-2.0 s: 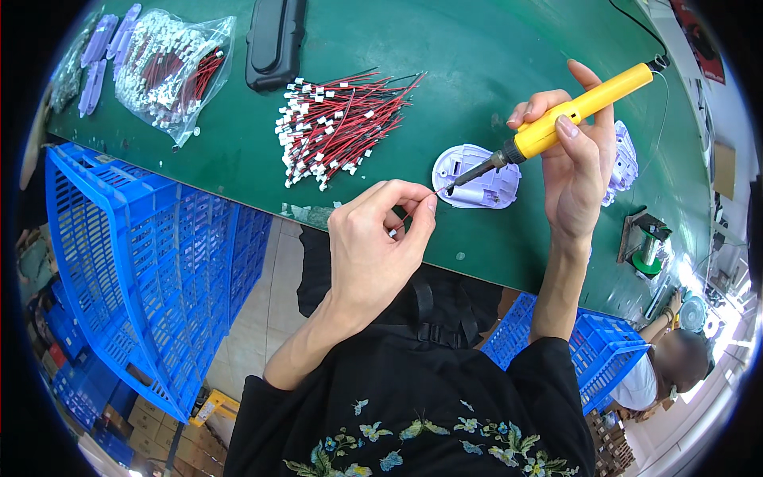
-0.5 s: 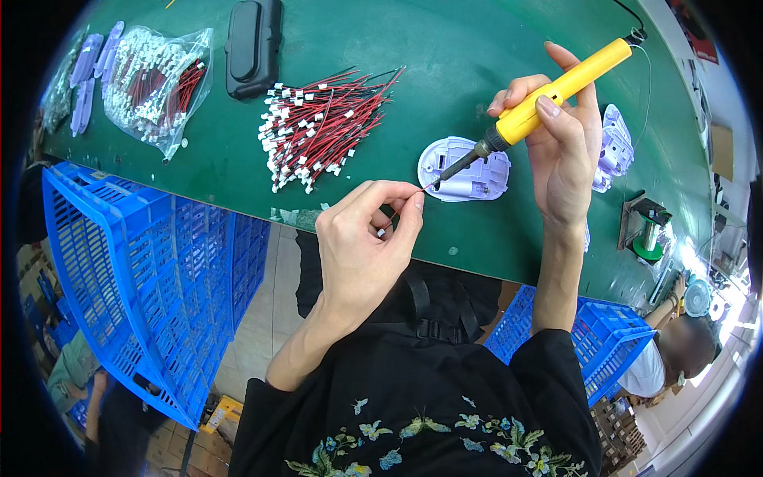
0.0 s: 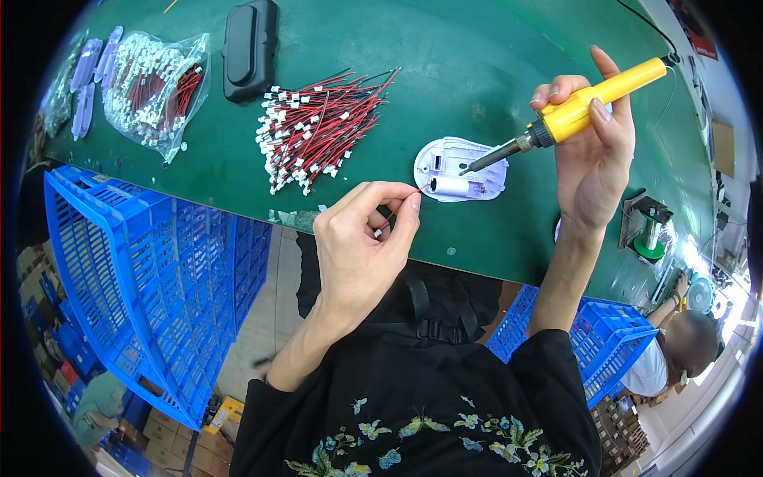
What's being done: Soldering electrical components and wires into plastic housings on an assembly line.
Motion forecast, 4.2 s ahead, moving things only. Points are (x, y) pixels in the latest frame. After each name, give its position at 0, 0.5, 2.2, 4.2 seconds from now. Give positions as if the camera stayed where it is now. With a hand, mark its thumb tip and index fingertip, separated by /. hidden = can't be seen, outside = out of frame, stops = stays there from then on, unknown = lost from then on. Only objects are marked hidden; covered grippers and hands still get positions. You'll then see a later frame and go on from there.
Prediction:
yellow soldering iron: (572, 114) (599, 129) hidden (575, 126)
red and black wire with white connector: (392, 216) (391, 221) (431, 224) (432, 226)
left hand: (410, 199)/(408, 191) (407, 213)/(407, 204) (448, 216)/(455, 208) (445, 214)/(451, 205)
right hand: (593, 104)/(585, 49) (625, 121)/(606, 56) unknown

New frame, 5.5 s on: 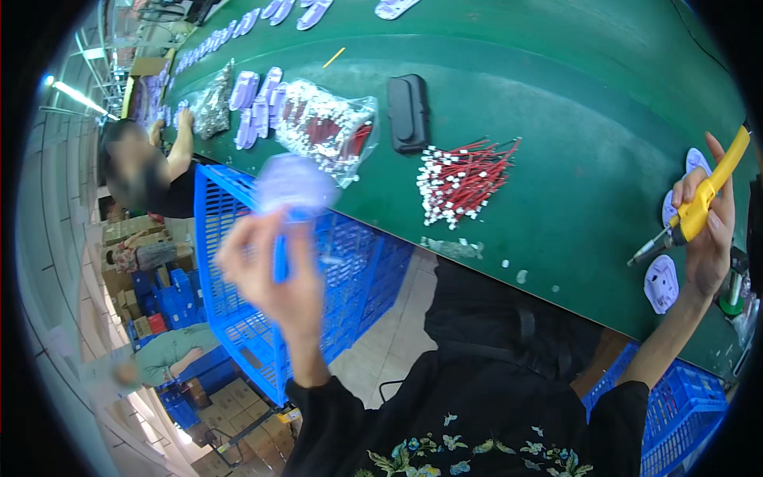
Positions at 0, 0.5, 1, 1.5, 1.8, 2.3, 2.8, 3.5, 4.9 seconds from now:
yellow soldering iron: (696, 210) (685, 194) (710, 197) (700, 207) (704, 211) (704, 213) (712, 210) (750, 229) (737, 223)
lilac plastic housing: hidden hidden hidden hidden hidden hidden hidden (230, 95) (568, 210)
lilac plastic housing: hidden hidden hidden hidden hidden hidden hidden (236, 75) (609, 211)
left hand: (295, 233)/(280, 218) (296, 238)/(295, 232) (248, 199)/(244, 200) (256, 111)/(248, 104) (265, 98)/(260, 96) (274, 94)/(268, 89) (265, 101)/(259, 96) (235, 91)/(224, 59) (586, 227)/(594, 179)
right hand: (709, 212)/(698, 135) (694, 186)/(685, 121) (721, 186)/(715, 125) (714, 197)/(701, 135) (716, 205)/(702, 139) (716, 203)/(703, 138) (724, 202)/(712, 137) unknown

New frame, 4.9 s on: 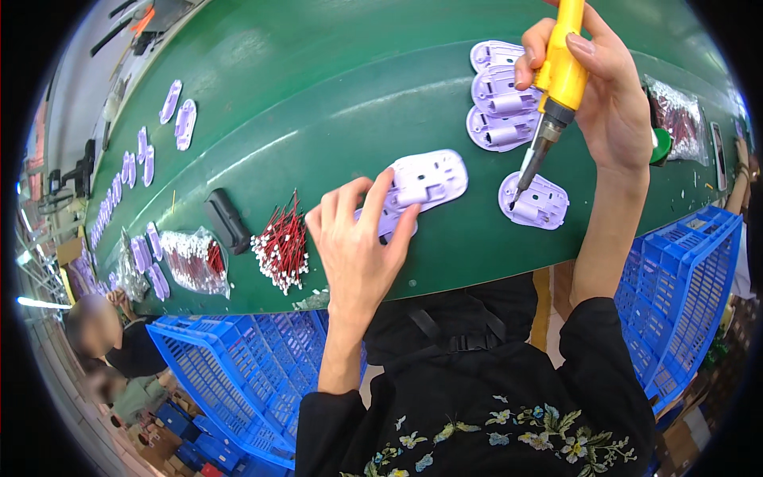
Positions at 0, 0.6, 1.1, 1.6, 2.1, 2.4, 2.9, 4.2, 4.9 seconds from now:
yellow soldering iron: (563, 74) (526, 87) (488, 109) (448, 127) (365, 162) (370, 165) (361, 169) (356, 175) (364, 170)
lilac plastic housing: (381, 211) (380, 227) stops
red and black wire with white connector: hidden hidden hidden (342, 270) (362, 260) (370, 261) stops
left hand: (411, 210)/(383, 169) (277, 275)/(267, 273) (250, 269)/(252, 268) (333, 266)/(335, 261) (357, 259)/(359, 258) (365, 263)/(368, 261) stops
right hand: (572, 39)/outside (537, 55)/(493, 17) (486, 86)/(454, 43) (442, 105)/(417, 53) (344, 141)/(334, 90) (352, 142)/(343, 102) (340, 152)/(343, 108) (334, 163)/(340, 114) (333, 162)/(344, 115)

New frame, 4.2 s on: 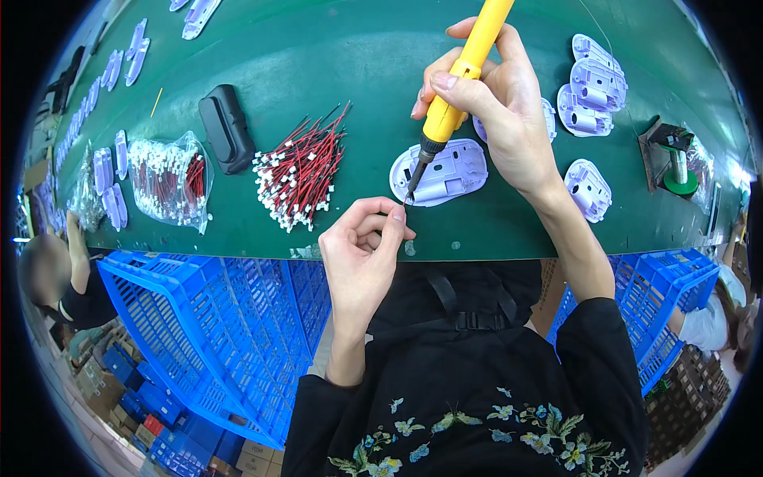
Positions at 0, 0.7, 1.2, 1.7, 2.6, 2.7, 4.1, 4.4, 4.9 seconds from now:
yellow soldering iron: (451, 101) (449, 100) (448, 101) (448, 101) (448, 102) (449, 102) (584, 93) (575, 101) (520, 99)
red and black wire with white connector: (401, 210) (402, 210) (401, 210) (402, 210) (402, 210) (402, 210) (388, 210) (381, 209) (422, 226)
left hand: (397, 210)/(397, 208) (397, 209)/(397, 208) (398, 210)/(398, 208) (399, 211)/(397, 207) (398, 210)/(398, 209) (398, 210)/(398, 209) (383, 217)/(377, 212) (388, 217)/(380, 212) (431, 213)/(431, 210)
right hand: (440, 75)/(446, 30) (422, 77)/(440, 35) (422, 78)/(441, 34) unknown

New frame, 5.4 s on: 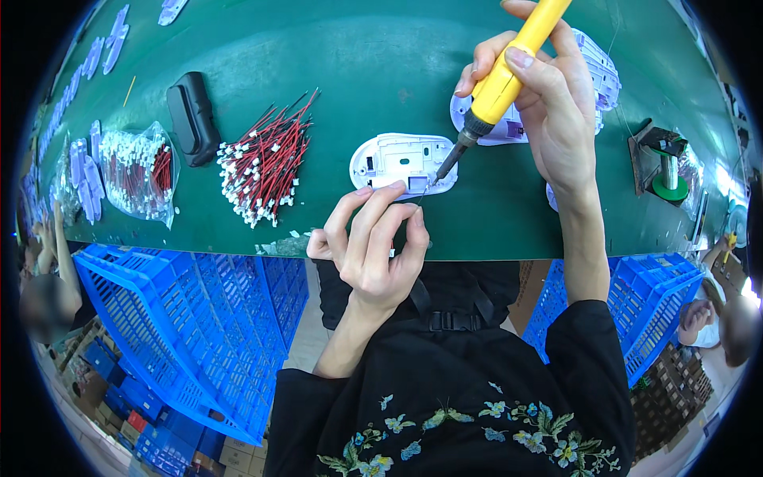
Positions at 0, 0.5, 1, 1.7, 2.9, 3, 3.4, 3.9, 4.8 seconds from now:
yellow soldering iron: (501, 86) (533, 81) (569, 91) (631, 97) (621, 97) (623, 94) (620, 105) (626, 85) (686, 136)
lilac plastic housing: (403, 166) (407, 169) (407, 169) (407, 169) (407, 169) (407, 169) (187, 173) (88, 235) hidden
red and black wire with white connector: (399, 227) (379, 224) (381, 219) (377, 221) (357, 200) hidden hidden hidden hidden
left hand: (408, 211)/(407, 208) (411, 224)/(409, 229) (401, 225)/(410, 230) (391, 216)/(392, 219) (361, 214)/(355, 178) (376, 211)/(386, 175) (197, 226)/(178, 211) (86, 226)/(82, 234) (77, 211)/(77, 207)
right hand: (507, 57)/(503, 9) (545, 58)/(523, 0) (594, 76)/(548, 7) (667, 75)/(618, 4) (655, 81)/(603, 8) (657, 87)/(597, 15) (648, 88)/(601, 22) (653, 69)/(610, 5) (724, 131)/(668, 28)

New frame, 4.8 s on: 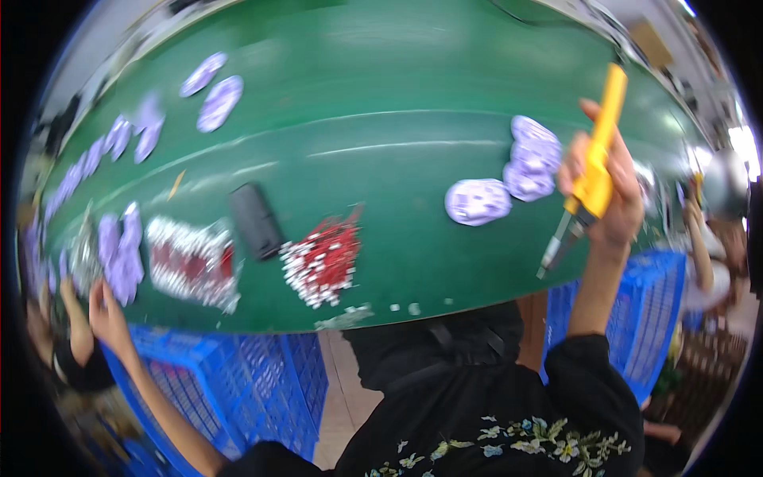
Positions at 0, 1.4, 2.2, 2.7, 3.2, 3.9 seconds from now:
yellow soldering iron: (595, 176) (421, 266) (405, 315) (426, 317) (409, 316) (420, 312)
lilac plastic housing: (478, 202) (478, 202) (478, 202) (478, 202) (478, 202) (480, 176)
stack of lilac plastic housings: (535, 145) (535, 145) (537, 170) (546, 161) (563, 172) (530, 194)
lilac plastic housing: (528, 181) (528, 181) (528, 181) (528, 181) (528, 181) (503, 183)
left hand: (107, 286)/(105, 282) (386, 291)/(387, 269) (399, 335)/(393, 327) (412, 342)/(403, 331) (395, 343)/(390, 328) (403, 338)/(397, 323)
right hand: (614, 163)/(578, 102) (633, 131)/(617, 102) (515, 204)/(505, 144) (522, 187)/(520, 144) (536, 183)/(523, 152) (508, 207)/(496, 166)

